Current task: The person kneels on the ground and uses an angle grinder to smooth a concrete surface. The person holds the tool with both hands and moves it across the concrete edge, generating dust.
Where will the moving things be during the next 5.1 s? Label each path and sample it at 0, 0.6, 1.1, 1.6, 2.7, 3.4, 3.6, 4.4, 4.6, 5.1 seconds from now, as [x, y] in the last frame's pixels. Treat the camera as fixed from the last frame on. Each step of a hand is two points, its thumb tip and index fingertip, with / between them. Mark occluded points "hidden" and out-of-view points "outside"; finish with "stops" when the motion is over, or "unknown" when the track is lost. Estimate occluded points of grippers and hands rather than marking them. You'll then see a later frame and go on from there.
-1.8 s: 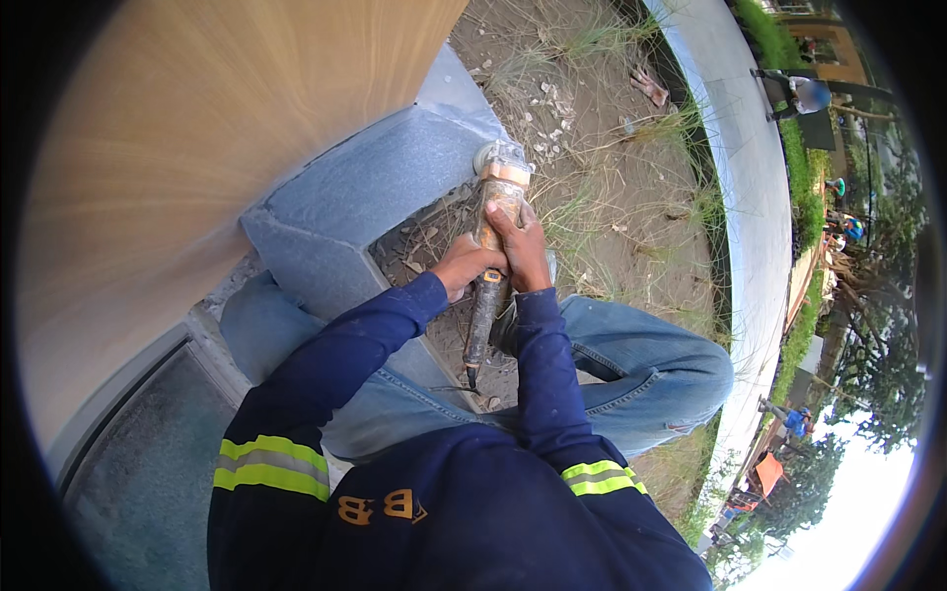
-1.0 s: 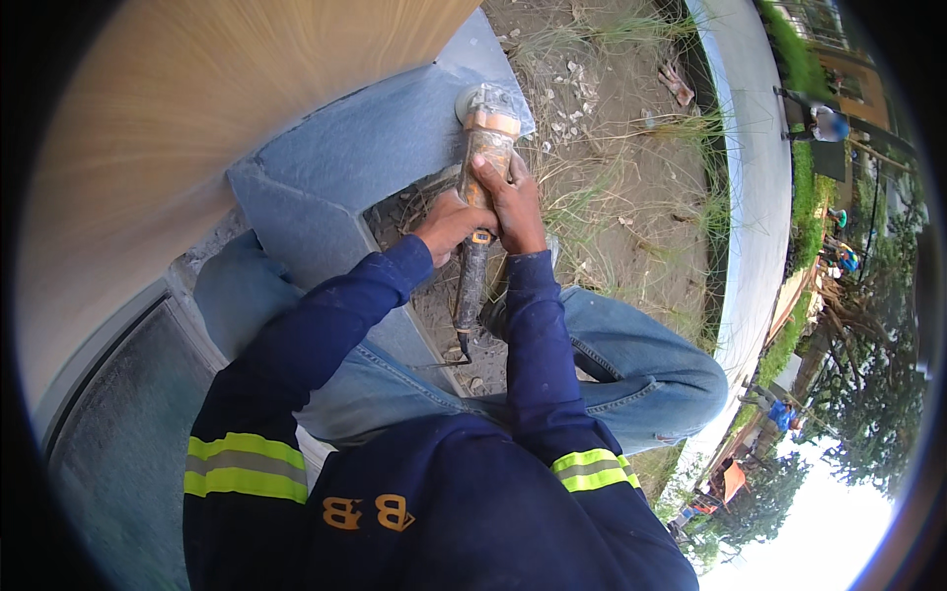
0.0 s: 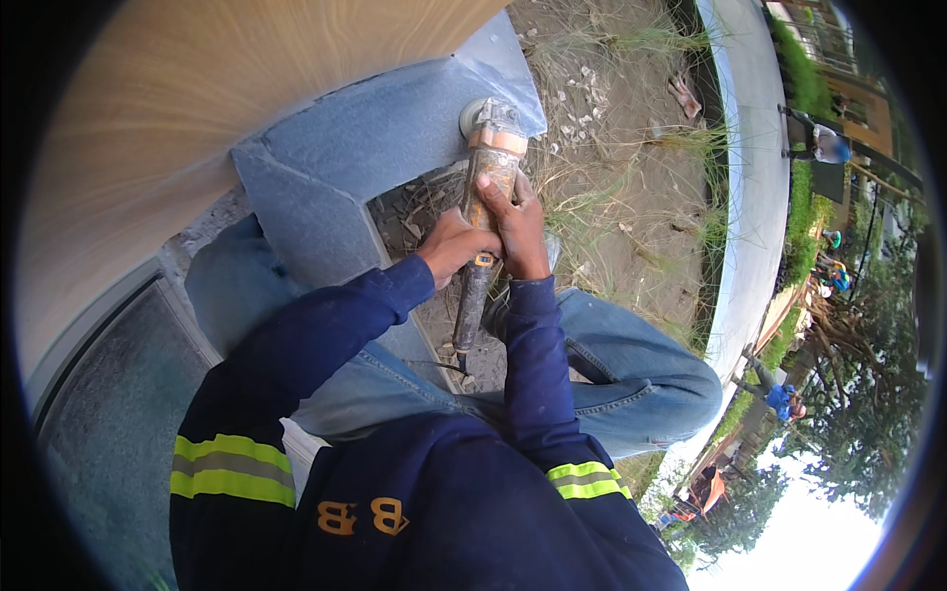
orange angle grinder: [484, 211] [469, 209] [441, 209] [416, 190] [450, 192] [477, 226] [446, 237] [480, 248] [506, 230] [496, 241]
left hand: [497, 244]/[499, 228] [485, 243]/[487, 226] [465, 243]/[466, 228] [430, 214]/[431, 200] [469, 221]/[471, 209] [491, 261]/[490, 246] [468, 268]/[467, 245] [494, 283]/[493, 260] [515, 262]/[513, 243] [508, 275]/[507, 257]
right hand: [482, 176]/[488, 165] [460, 175]/[469, 160] [429, 181]/[444, 159] [410, 178]/[427, 148] [435, 160]/[448, 146] [468, 199]/[478, 182] [433, 213]/[451, 184] [470, 224]/[486, 199] [502, 201]/[510, 186] [490, 212]/[499, 195]

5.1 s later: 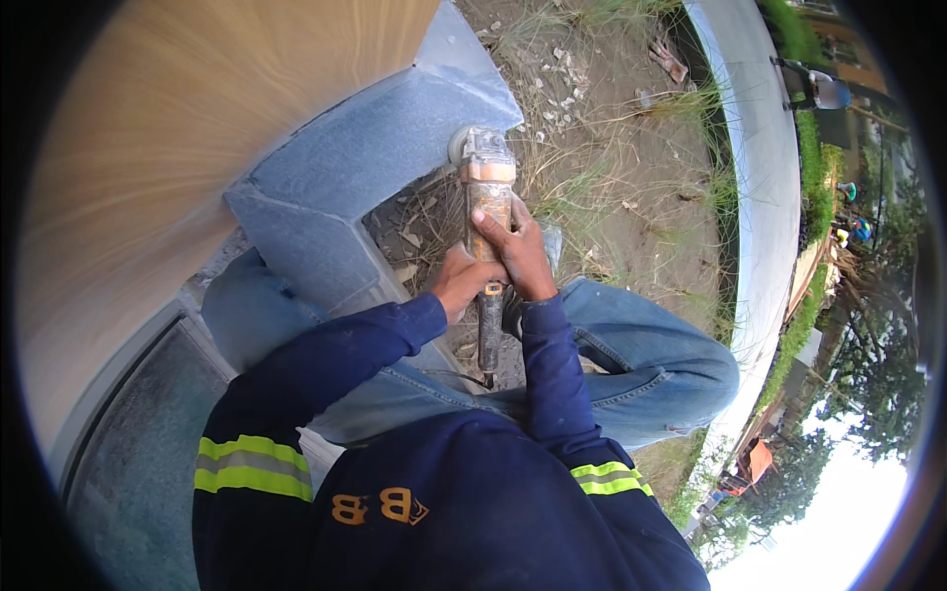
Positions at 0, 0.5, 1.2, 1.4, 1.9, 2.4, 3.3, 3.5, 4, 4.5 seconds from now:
orange angle grinder: [488, 239] [475, 236] [488, 225] [489, 195] [493, 204] [483, 208] [431, 209] [422, 213] [397, 226] [364, 262]
left hand: [505, 271]/[504, 253] [495, 268]/[494, 251] [506, 258]/[504, 242] [506, 227]/[504, 214] [509, 234]/[508, 226] [499, 235]/[501, 228] [456, 235]/[457, 220] [448, 240]/[450, 226] [425, 251]/[429, 237] [398, 277]/[398, 256]
right hand: [475, 211]/[485, 193] [462, 210]/[474, 189] [478, 197]/[487, 182] [479, 167]/[487, 156] [482, 174]/[490, 162] [470, 175]/[478, 162] [406, 183]/[421, 167] [394, 189]/[408, 171] [362, 206]/[380, 186] [328, 253]/[347, 211]

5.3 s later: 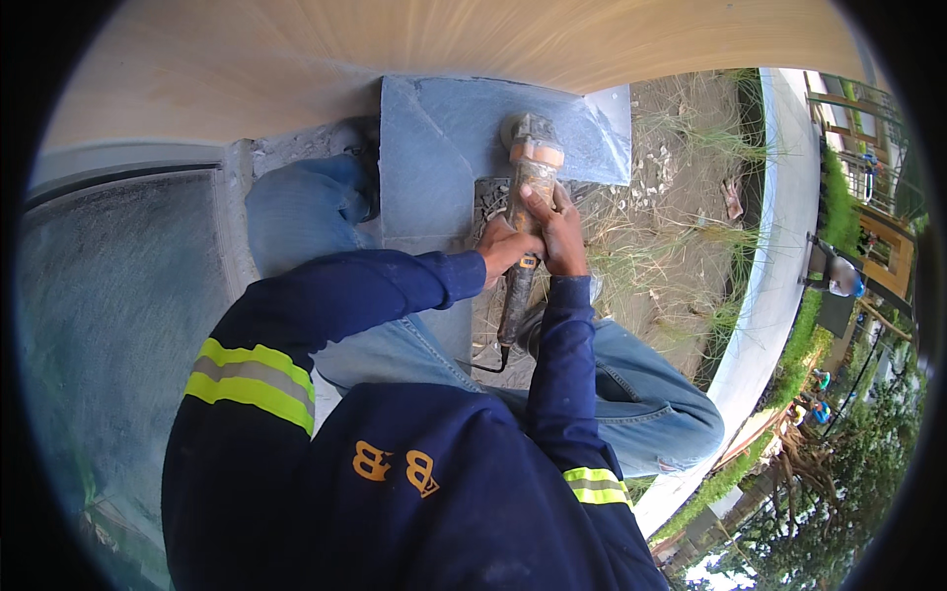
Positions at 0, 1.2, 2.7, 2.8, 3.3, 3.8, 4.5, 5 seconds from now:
orange angle grinder: [528, 219] [530, 243] [554, 222] [574, 217] [498, 208] [577, 219] [505, 229] [591, 243]
left hand: [540, 250]/[538, 243] [541, 277]/[540, 257] [565, 250]/[562, 237] [581, 242]/[577, 233] [511, 232]/[509, 215] [587, 243]/[583, 234] [527, 252]/[520, 238] [597, 269]/[594, 263]
right hand: [527, 189]/[532, 178] [526, 216]/[532, 202] [562, 198]/[565, 189] [582, 194]/[585, 186] [507, 192]/[518, 175] [586, 194]/[587, 189] [504, 206]/[513, 184] [594, 213]/[593, 210]

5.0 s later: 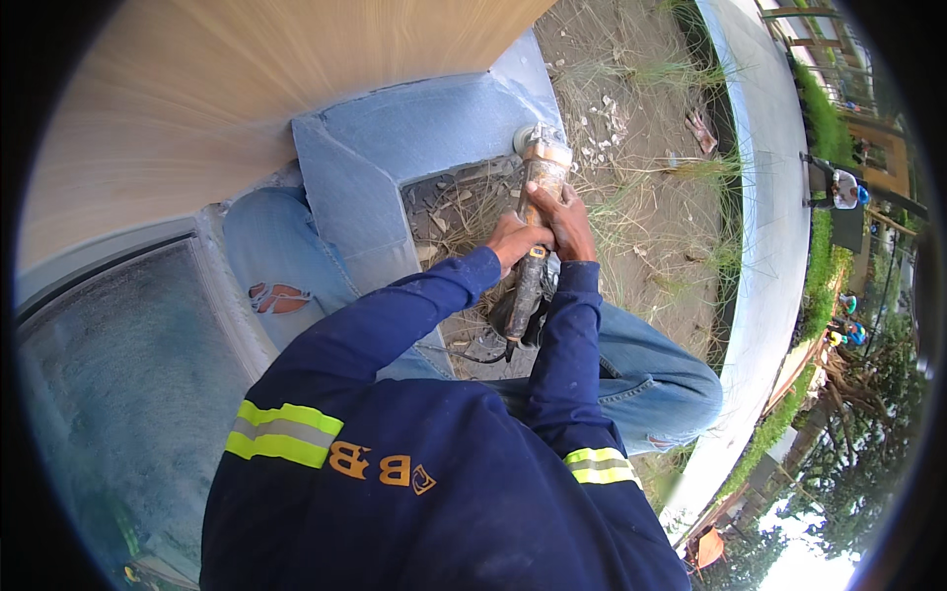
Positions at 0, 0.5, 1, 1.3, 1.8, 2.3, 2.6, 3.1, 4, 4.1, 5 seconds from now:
orange angle grinder: [539, 217] [522, 221] [517, 220] [515, 229] [518, 226] [514, 223] [520, 226] [522, 206] [524, 202] [516, 198] [495, 201]
left hand: [550, 242]/[549, 237] [535, 252]/[535, 242] [528, 250]/[529, 244] [528, 257]/[528, 251] [529, 255]/[529, 248] [526, 254]/[527, 249] [532, 255]/[533, 248] [533, 233]/[532, 231] [536, 228]/[535, 227] [528, 223]/[528, 221] [514, 224]/[516, 223]
right hand: [530, 185]/[536, 182] [509, 177]/[525, 181] [504, 176]/[521, 178] [502, 182]/[517, 184] [501, 180]/[517, 183] [498, 180]/[516, 183] [508, 181]/[521, 181] [508, 160]/[520, 161] [512, 157]/[526, 162] [502, 152]/[515, 155] [478, 156]/[493, 153]

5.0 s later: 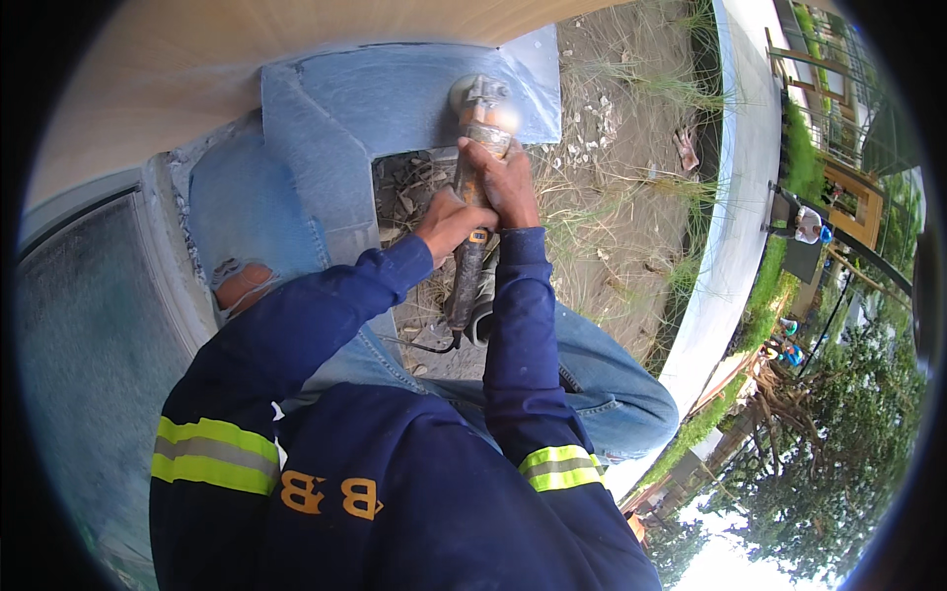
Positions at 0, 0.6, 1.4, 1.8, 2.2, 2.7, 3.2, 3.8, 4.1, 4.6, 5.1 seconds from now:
orange angle grinder: [478, 192] [487, 187] [374, 190] [423, 175] [470, 179] [438, 215] [446, 235] [489, 219] [507, 227] [500, 218] [492, 213]
left hand: [494, 221]/[495, 218] [504, 217]/[503, 211] [390, 215]/[394, 196] [421, 213]/[424, 200] [477, 209]/[476, 194] [454, 246]/[453, 220] [460, 264]/[463, 246] [505, 255]/[507, 244] [515, 259]/[519, 248] [504, 247]/[512, 234] [498, 248]/[505, 236]
right hand: [470, 141]/[484, 138] [484, 137]/[497, 138] [372, 167]/[409, 153] [427, 160]/[451, 156] [481, 152]/[498, 156] [431, 180]/[462, 174] [426, 195]/[479, 167] [478, 177]/[516, 152] [495, 182]/[530, 165] [487, 169]/[531, 156] [481, 170]/[522, 154]

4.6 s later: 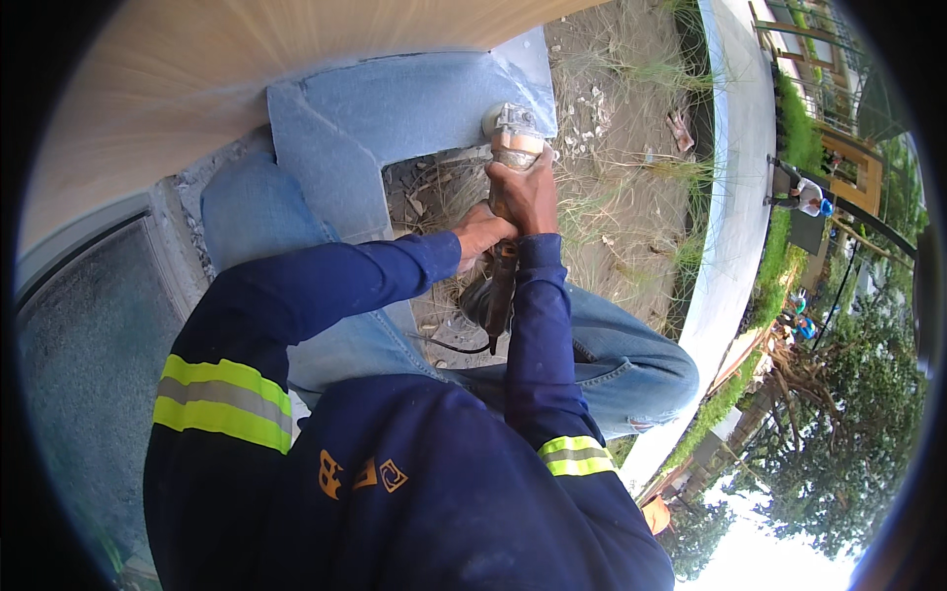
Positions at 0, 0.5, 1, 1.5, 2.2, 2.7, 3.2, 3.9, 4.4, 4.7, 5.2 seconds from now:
orange angle grinder: [507, 211] [500, 207] [493, 209] [496, 216] [501, 208] [514, 184] [505, 179] [512, 189] [509, 191] [508, 190] [481, 215]
left hand: [514, 238]/[520, 226] [508, 239]/[514, 227] [503, 241]/[508, 224] [504, 244]/[508, 228] [508, 236]/[513, 222] [522, 202]/[524, 194] [514, 201]/[519, 192] [516, 205]/[521, 196] [515, 207]/[522, 199] [515, 207]/[521, 199] [498, 242]/[493, 215]
right hand: [492, 166]/[532, 151] [486, 168]/[522, 149] [478, 170]/[518, 142] [482, 174]/[519, 150] [484, 167]/[525, 146] [502, 134]/[538, 121] [491, 135]/[531, 118] [491, 139]/[532, 125] [493, 141]/[533, 128] [491, 140]/[531, 127] [458, 169]/[491, 143]

